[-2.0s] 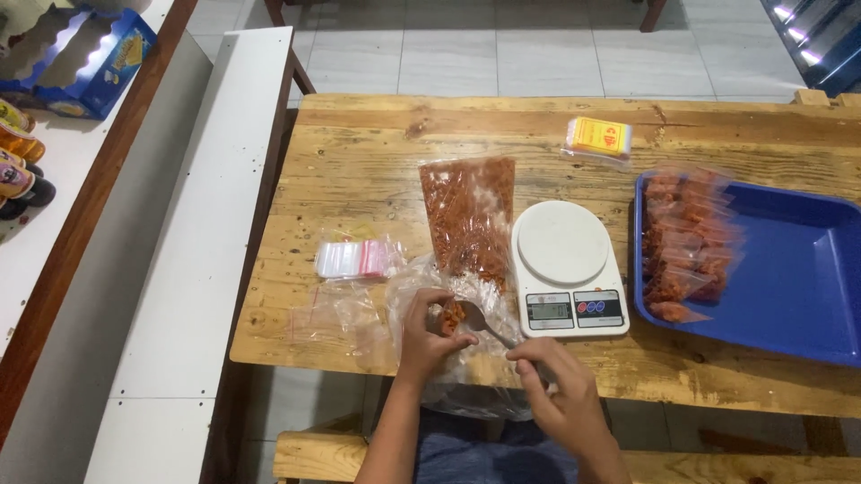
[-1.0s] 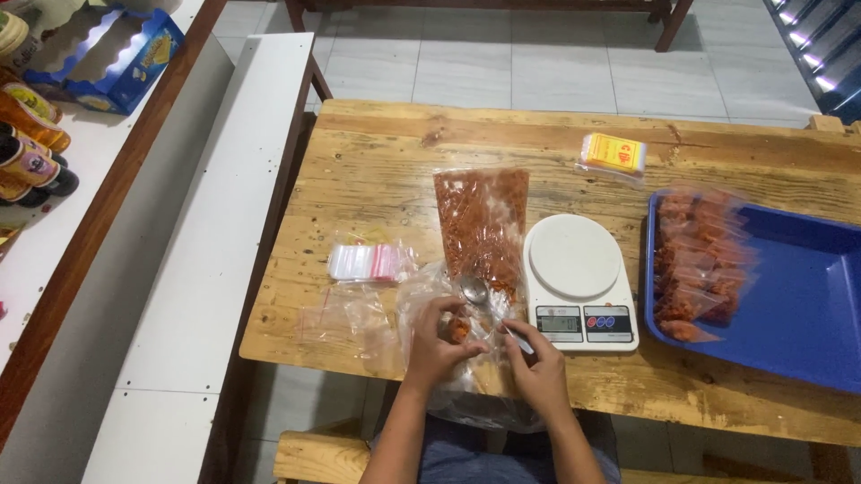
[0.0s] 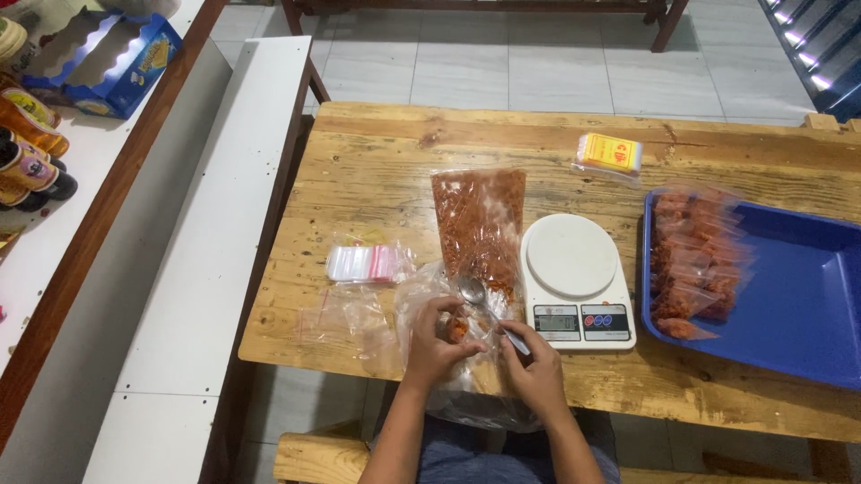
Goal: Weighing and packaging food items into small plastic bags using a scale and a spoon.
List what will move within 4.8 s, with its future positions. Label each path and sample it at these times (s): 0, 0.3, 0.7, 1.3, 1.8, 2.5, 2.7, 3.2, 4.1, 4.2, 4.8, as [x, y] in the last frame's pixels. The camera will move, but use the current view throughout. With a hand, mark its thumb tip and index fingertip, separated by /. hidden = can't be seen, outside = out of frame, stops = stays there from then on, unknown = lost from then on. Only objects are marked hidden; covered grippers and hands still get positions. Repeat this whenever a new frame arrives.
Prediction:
metal spoon: [492, 316] [493, 317] [510, 312] [493, 311] [495, 309] [530, 327] [527, 343] [511, 347] [515, 340] [519, 337] [526, 338]
right hand: [502, 344]/[499, 323] [502, 344]/[498, 325] [515, 339]/[508, 328] [504, 330]/[496, 324] [497, 330]/[487, 320] [549, 347]/[541, 346] [550, 360]/[541, 362] [528, 373]/[518, 371] [534, 366]/[522, 363] [538, 364]/[526, 358] [543, 362]/[530, 358]

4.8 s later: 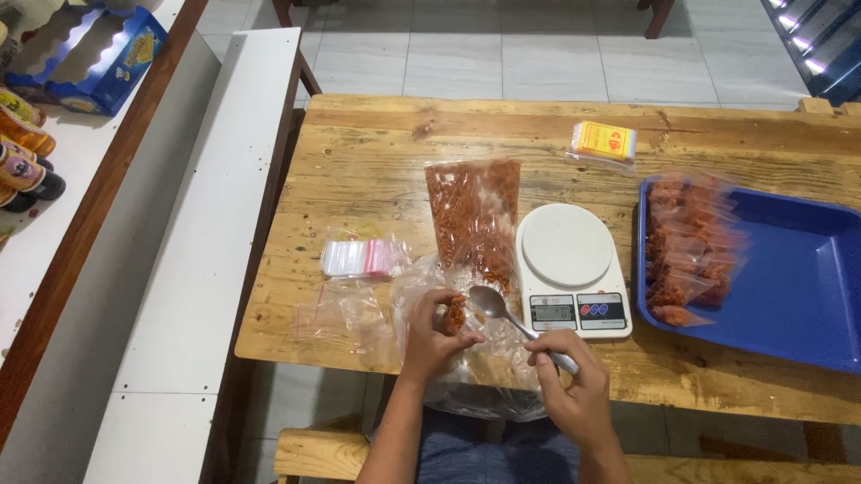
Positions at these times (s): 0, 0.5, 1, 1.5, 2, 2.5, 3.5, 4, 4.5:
metal spoon: [522, 328] [522, 326] [515, 332] [489, 313] [486, 301] [480, 295] stops
small zip bag of orange snack: [455, 315] [454, 317] [454, 317] [442, 310] [465, 322] [475, 320] [481, 316] [485, 316] [486, 322]
left hand: [482, 339]/[460, 298] [484, 339]/[460, 298] [482, 339]/[461, 298] [461, 315]/[457, 291] [459, 311]/[479, 292] [486, 331]/[483, 303] [493, 344]/[479, 287] [493, 337]/[483, 290] [495, 343]/[490, 306]
right hand: [539, 352]/[526, 349] [542, 354]/[528, 351] [535, 361]/[521, 358] [494, 347]/[488, 324] [480, 344]/[484, 310] [476, 335]/[481, 320] [489, 326]/[490, 306] [498, 321]/[497, 314] [501, 320]/[499, 316]

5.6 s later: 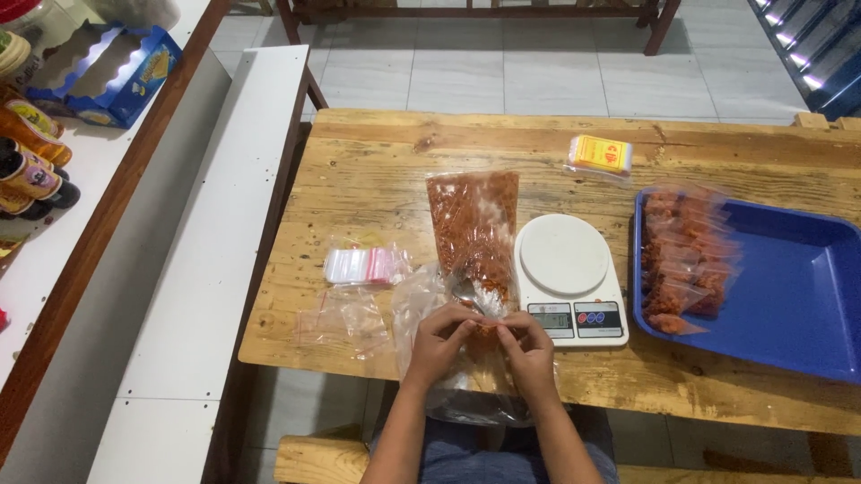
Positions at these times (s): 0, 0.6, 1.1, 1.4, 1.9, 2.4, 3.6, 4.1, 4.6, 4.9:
small zip bag of orange snack: [484, 329] [484, 330] [484, 339] [484, 342] [534, 323] [591, 250] [592, 263] [569, 257] [570, 284] [515, 335]
left hand: [476, 322]/[484, 322] [477, 324]/[482, 321] [483, 334]/[485, 326] [483, 334]/[485, 327] [461, 303]/[462, 308] [560, 268]/[565, 251] [491, 363]/[477, 309] [461, 332]/[477, 313] stops
right hand: [498, 329]/[497, 328] [495, 329]/[495, 330] [489, 334]/[492, 334] [487, 335]/[490, 334] [534, 325]/[539, 318] [581, 265]/[586, 261] [544, 361]/[489, 319] [600, 296]/[537, 261] [564, 301]/[559, 279] [506, 352]/[501, 322]

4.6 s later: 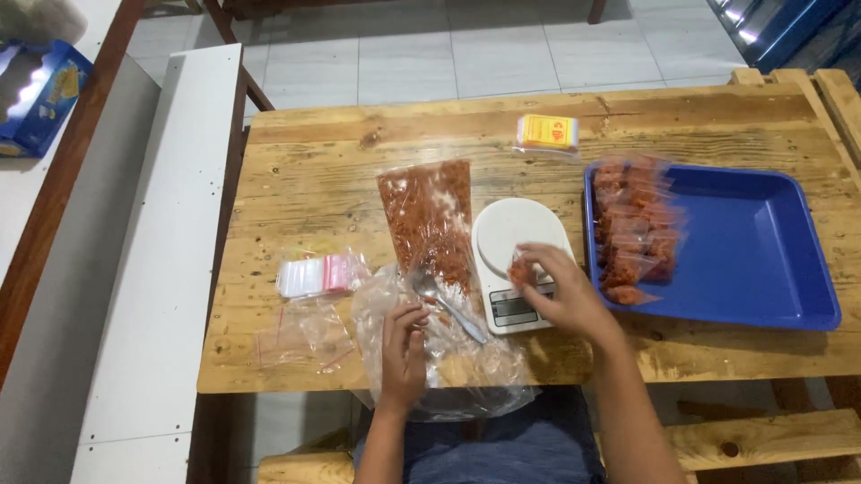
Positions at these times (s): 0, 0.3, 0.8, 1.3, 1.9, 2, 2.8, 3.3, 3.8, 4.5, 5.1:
small zip bag of orange snack: [522, 270] [472, 330] [447, 299] [439, 292] [439, 297] [443, 303] [441, 336] [457, 344] [522, 248] stops
left hand: [417, 331]/[429, 313] [421, 329]/[429, 312] [406, 321]/[414, 308] [405, 321]/[413, 310] [407, 322]/[415, 309] [416, 323]/[419, 308] [424, 330]/[429, 329] [443, 333]/[444, 328] [422, 291]/[428, 287] [427, 324]/[420, 307] [366, 312]/[367, 295]
right hand: [520, 286]/[514, 265] [467, 347]/[462, 316] [439, 315]/[443, 297] [431, 300]/[445, 291] [435, 306]/[438, 291] [436, 319]/[437, 300] [454, 328]/[449, 328] [469, 340]/[468, 337] [540, 270]/[545, 243] [450, 353]/[444, 330] [452, 353]/[450, 341]

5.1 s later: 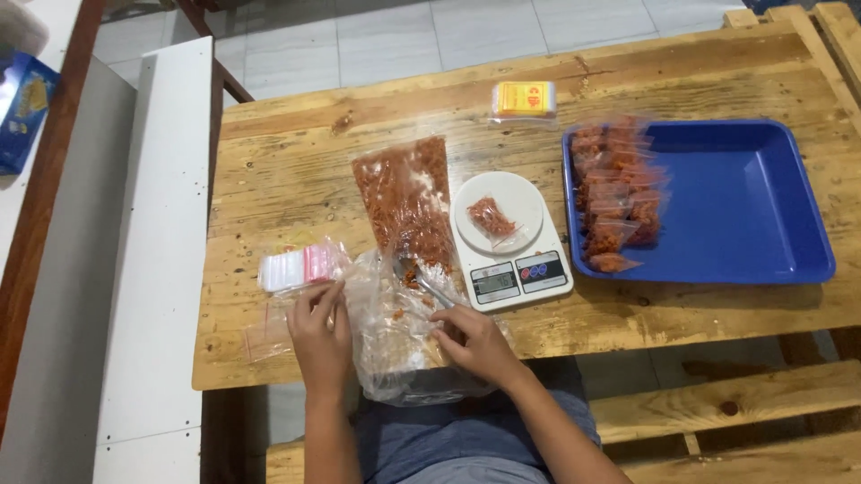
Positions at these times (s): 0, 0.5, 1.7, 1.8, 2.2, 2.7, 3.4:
small zip bag of orange snack: [494, 221] [494, 221] [429, 321] [417, 319] [406, 306] [403, 300] [398, 292]
left hand: [343, 300]/[343, 284] [401, 307]/[396, 292] [438, 331]/[438, 315] [422, 323]/[425, 315] [422, 309]/[414, 303] [415, 299]/[407, 286] [412, 288]/[399, 285]
right hand: [433, 335]/[430, 323] [453, 319]/[447, 305] [436, 326]/[434, 283] [429, 323]/[432, 286] [428, 316]/[438, 280] [432, 315]/[436, 283] [431, 317]/[428, 290]

